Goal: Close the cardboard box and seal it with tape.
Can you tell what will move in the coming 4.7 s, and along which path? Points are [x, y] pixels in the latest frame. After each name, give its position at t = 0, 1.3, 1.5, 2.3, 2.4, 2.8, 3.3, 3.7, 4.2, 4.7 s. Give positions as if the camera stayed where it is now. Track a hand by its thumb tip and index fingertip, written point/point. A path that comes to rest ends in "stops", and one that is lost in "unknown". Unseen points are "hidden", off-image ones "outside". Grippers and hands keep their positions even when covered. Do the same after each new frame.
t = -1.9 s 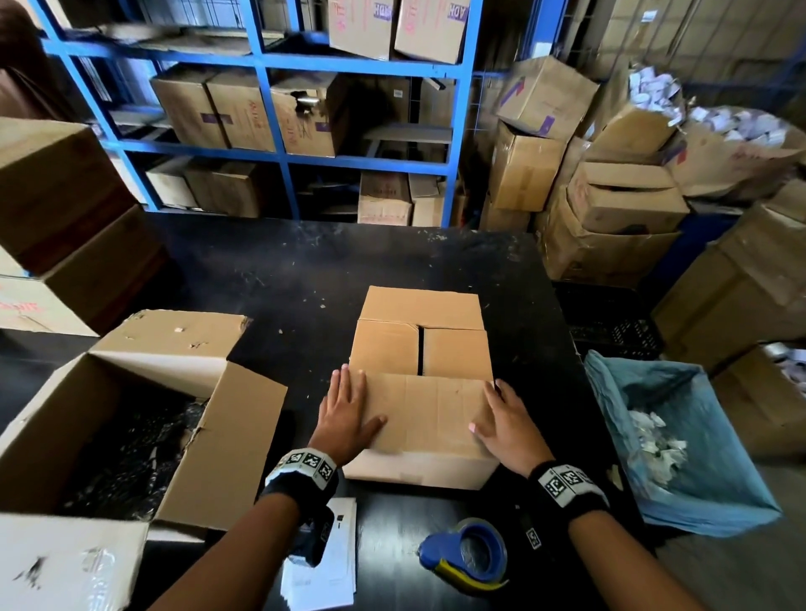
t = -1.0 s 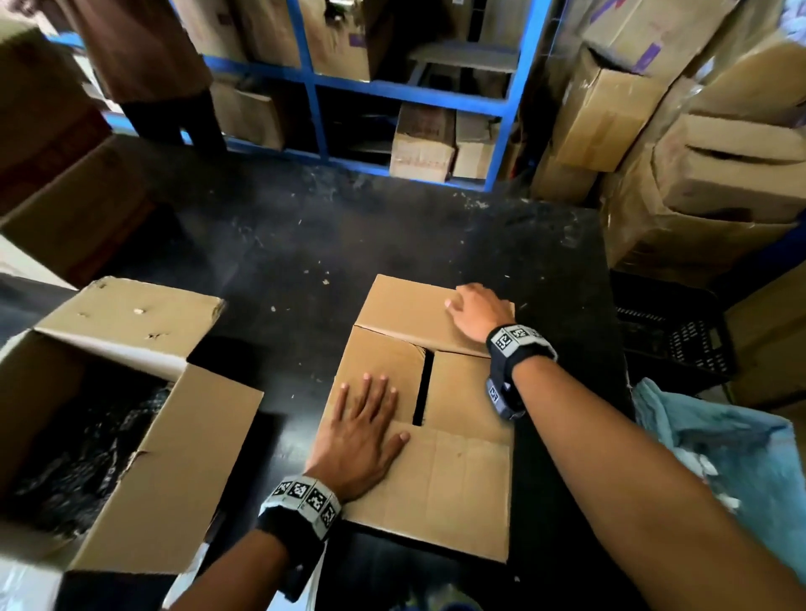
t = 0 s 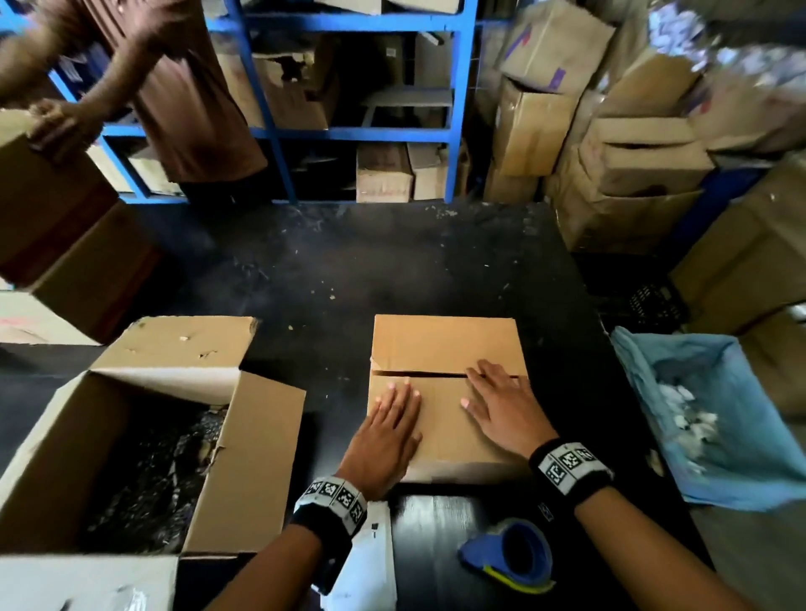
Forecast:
blue and yellow tape dispenser: [510, 556] [507, 546] [508, 545] [515, 383] [490, 365] [446, 354] [443, 348] [435, 343] [428, 334] [428, 342]
left hand: [419, 432]/[416, 393] [429, 403]/[410, 365] [428, 402]/[410, 364] [428, 403]/[410, 362] [428, 403]/[409, 360] [427, 402]/[410, 359] [389, 346]/[400, 346] [388, 342]/[400, 343] [389, 341]/[390, 331] [390, 347]/[401, 343]
right hand: [465, 398]/[468, 368] [515, 606]/[512, 574] [516, 589]/[509, 559] [517, 378]/[532, 391] [481, 376]/[497, 369] [463, 371]/[446, 349] [432, 367]/[427, 327] [419, 360]/[412, 321] [413, 352]/[406, 311] [418, 365]/[408, 321]

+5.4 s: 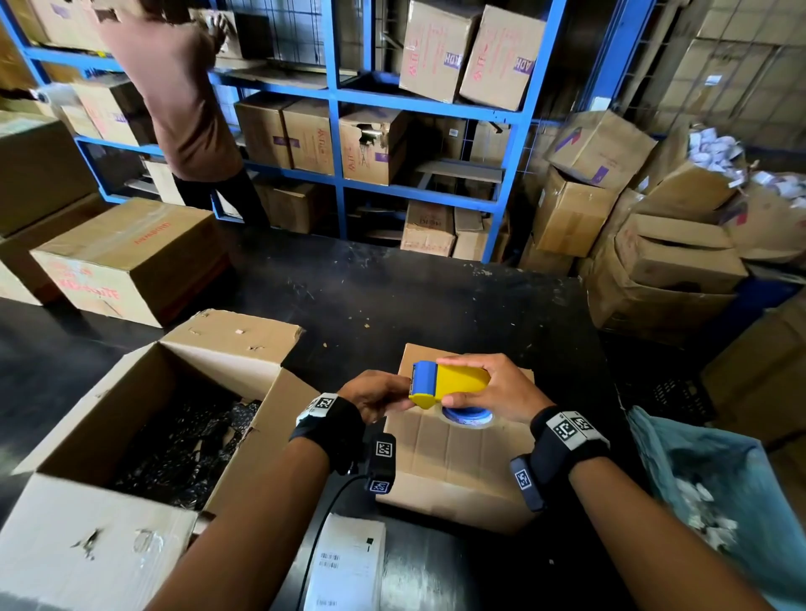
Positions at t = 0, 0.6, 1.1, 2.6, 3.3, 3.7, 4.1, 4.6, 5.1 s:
blue and yellow tape dispenser: [451, 389] [456, 396] [484, 389] [467, 394] [467, 395] [471, 396] [481, 398] [535, 410] [533, 410]
left hand: [415, 388]/[421, 388] [418, 396]/[423, 388] [372, 370]/[379, 369] [386, 403]/[388, 393] [406, 396]/[403, 409] [457, 444]/[431, 379] [462, 444]/[433, 385] [461, 443]/[432, 386] [497, 451]/[463, 392]
right hand: [443, 400]/[439, 362] [446, 413]/[445, 368] [477, 407]/[471, 367] [457, 407]/[452, 376] [457, 407]/[454, 377] [464, 408]/[456, 376] [477, 410]/[464, 377] [531, 425]/[514, 389] [526, 424]/[512, 390]

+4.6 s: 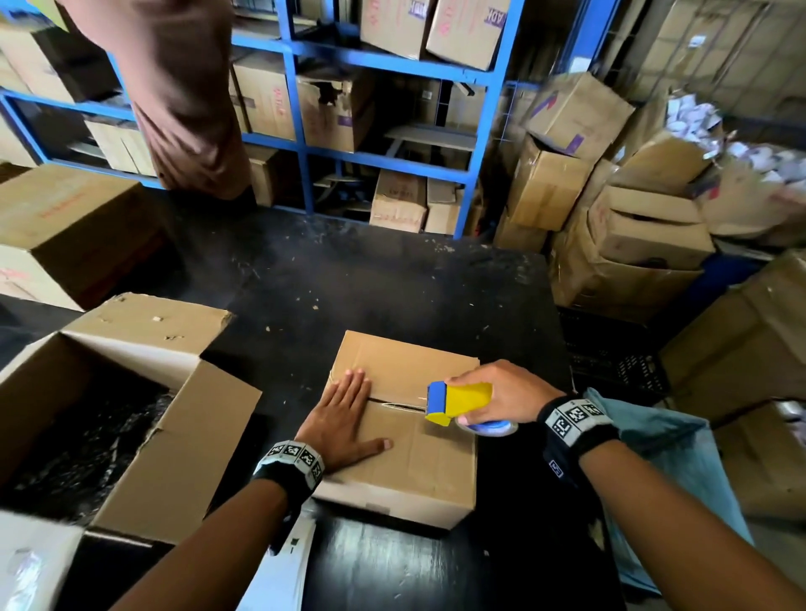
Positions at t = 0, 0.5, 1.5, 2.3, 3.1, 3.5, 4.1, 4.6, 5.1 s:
blue and yellow tape dispenser: [467, 406] [466, 406] [540, 419] [517, 427] [503, 447] [529, 453] [535, 489] [510, 510] [469, 591]
left hand: [390, 440]/[367, 377] [427, 449]/[398, 384] [452, 451]/[418, 390] [451, 451]/[419, 389] [470, 462]/[453, 413] [485, 463]/[478, 411] [488, 440]/[476, 401] [388, 415]/[355, 383] [363, 464]/[324, 412]
right hand: [459, 423]/[449, 382] [456, 422]/[447, 382] [536, 433]/[520, 390] [512, 437]/[499, 409] [501, 461]/[481, 420] [518, 473]/[523, 438] [523, 494]/[528, 461] [522, 516]/[507, 479] outside/[467, 576]

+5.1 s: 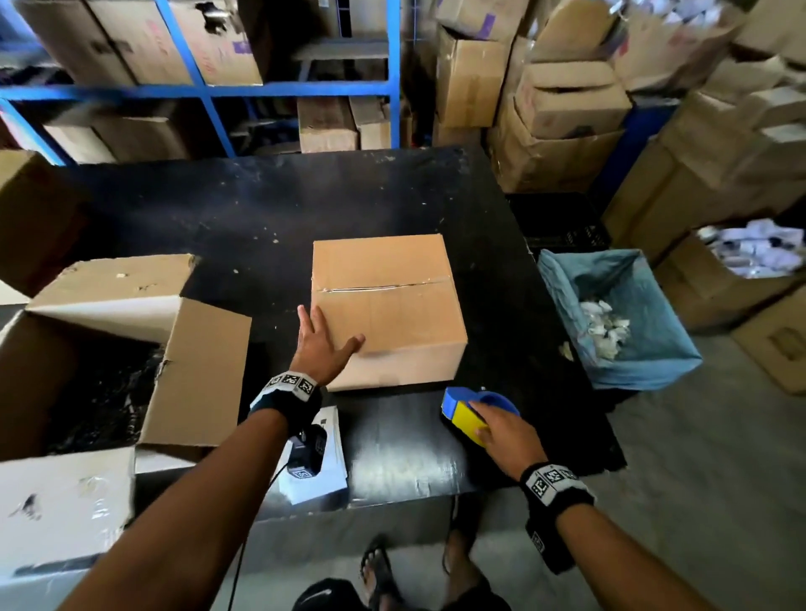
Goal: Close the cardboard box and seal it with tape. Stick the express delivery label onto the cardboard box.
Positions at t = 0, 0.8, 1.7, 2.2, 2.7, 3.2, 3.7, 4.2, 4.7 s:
small brown cardboard box: [388, 309] [387, 309] [386, 304] [385, 304] [385, 306] [385, 304] [371, 310] stops
blue and yellow tape dispenser: [475, 413] [449, 415] hidden hidden hidden [462, 427] stops
white delivery label: [317, 464] [317, 464] [310, 450] [307, 449] [286, 436] [271, 379] [319, 304] [353, 270] [348, 267]
left hand: [362, 338]/[314, 310] [365, 344]/[316, 309] [295, 452]/[274, 456] [282, 462]/[270, 460] [270, 447]/[264, 450] [253, 386]/[250, 389] [293, 335]/[294, 325] [322, 313]/[322, 303] [307, 272]/[310, 263]
right hand: [483, 428]/[470, 401] [445, 423]/[452, 409] [342, 353]/[336, 332] [342, 354]/[336, 333] [341, 355]/[336, 334] [328, 339]/[336, 337] [335, 273]/[329, 269] [371, 241]/[369, 236] [360, 249]/[354, 243]

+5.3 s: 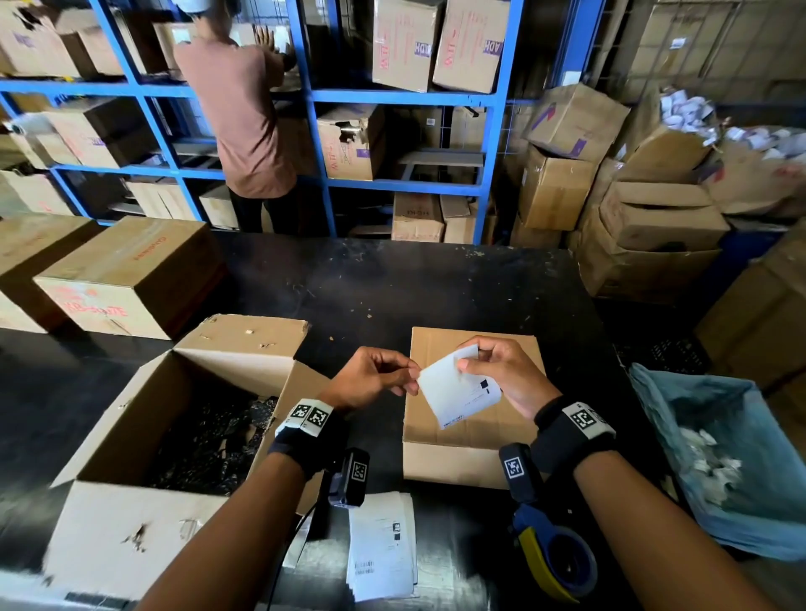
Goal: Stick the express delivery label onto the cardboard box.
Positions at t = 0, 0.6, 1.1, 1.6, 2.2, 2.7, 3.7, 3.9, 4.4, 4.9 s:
white delivery label: [458, 385] [452, 393] [404, 392] [389, 414] [418, 369] [477, 356] [473, 362] [474, 350] [455, 344] [443, 369]
white label backing paper: hidden hidden hidden hidden [391, 394] [375, 376] [392, 456] stops
left hand: [413, 370]/[420, 373] [411, 383]/[421, 389] [399, 370]/[408, 374] [401, 377]/[411, 381] [365, 370]/[379, 374] [326, 378]/[337, 374] [385, 408]/[386, 406] [445, 374]/[436, 369] [437, 359]/[435, 366] [420, 361]/[422, 360]
right hand: [460, 362]/[456, 362] [455, 368]/[448, 367] [429, 361]/[431, 364] [408, 382]/[411, 382] [454, 365]/[451, 369] [528, 354]/[518, 351] [511, 345]/[502, 344] [496, 343]/[490, 344] [484, 339]/[470, 338] [477, 367]/[474, 365]

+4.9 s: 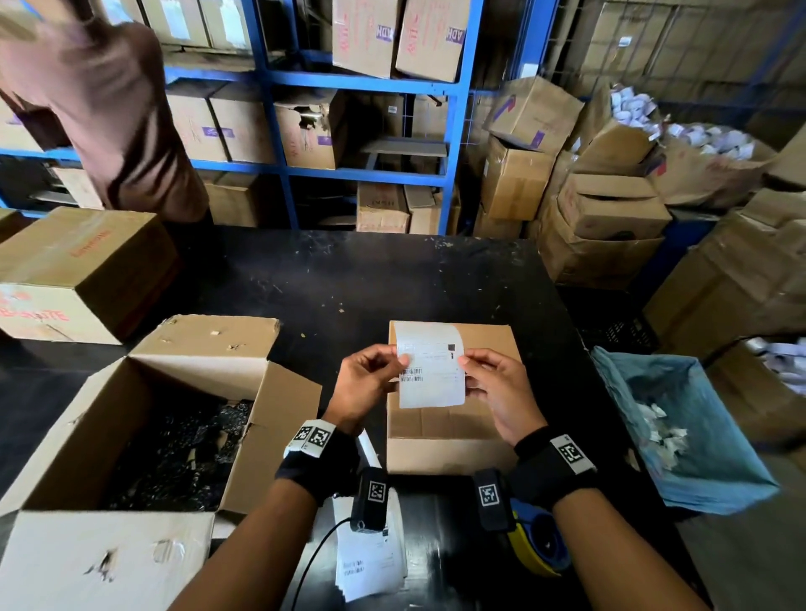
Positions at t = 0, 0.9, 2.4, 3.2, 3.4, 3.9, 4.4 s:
small brown cardboard box: [453, 406] [453, 406] [461, 385] [459, 405] stops
white delivery label: [429, 364] [455, 370] [437, 340] [418, 399] [428, 397] [432, 393] [424, 391]
left hand: [406, 358]/[408, 356] [425, 367]/[426, 366] [412, 345]/[413, 343] [393, 398]/[393, 393] [402, 396]/[402, 391] [408, 394]/[406, 387] [398, 384]/[399, 388]
right hand: [463, 360]/[459, 359] [485, 373]/[484, 365] [486, 354]/[495, 330] [484, 406]/[524, 400] [479, 386]/[498, 386] [460, 383]/[458, 383] [450, 383]/[449, 383]

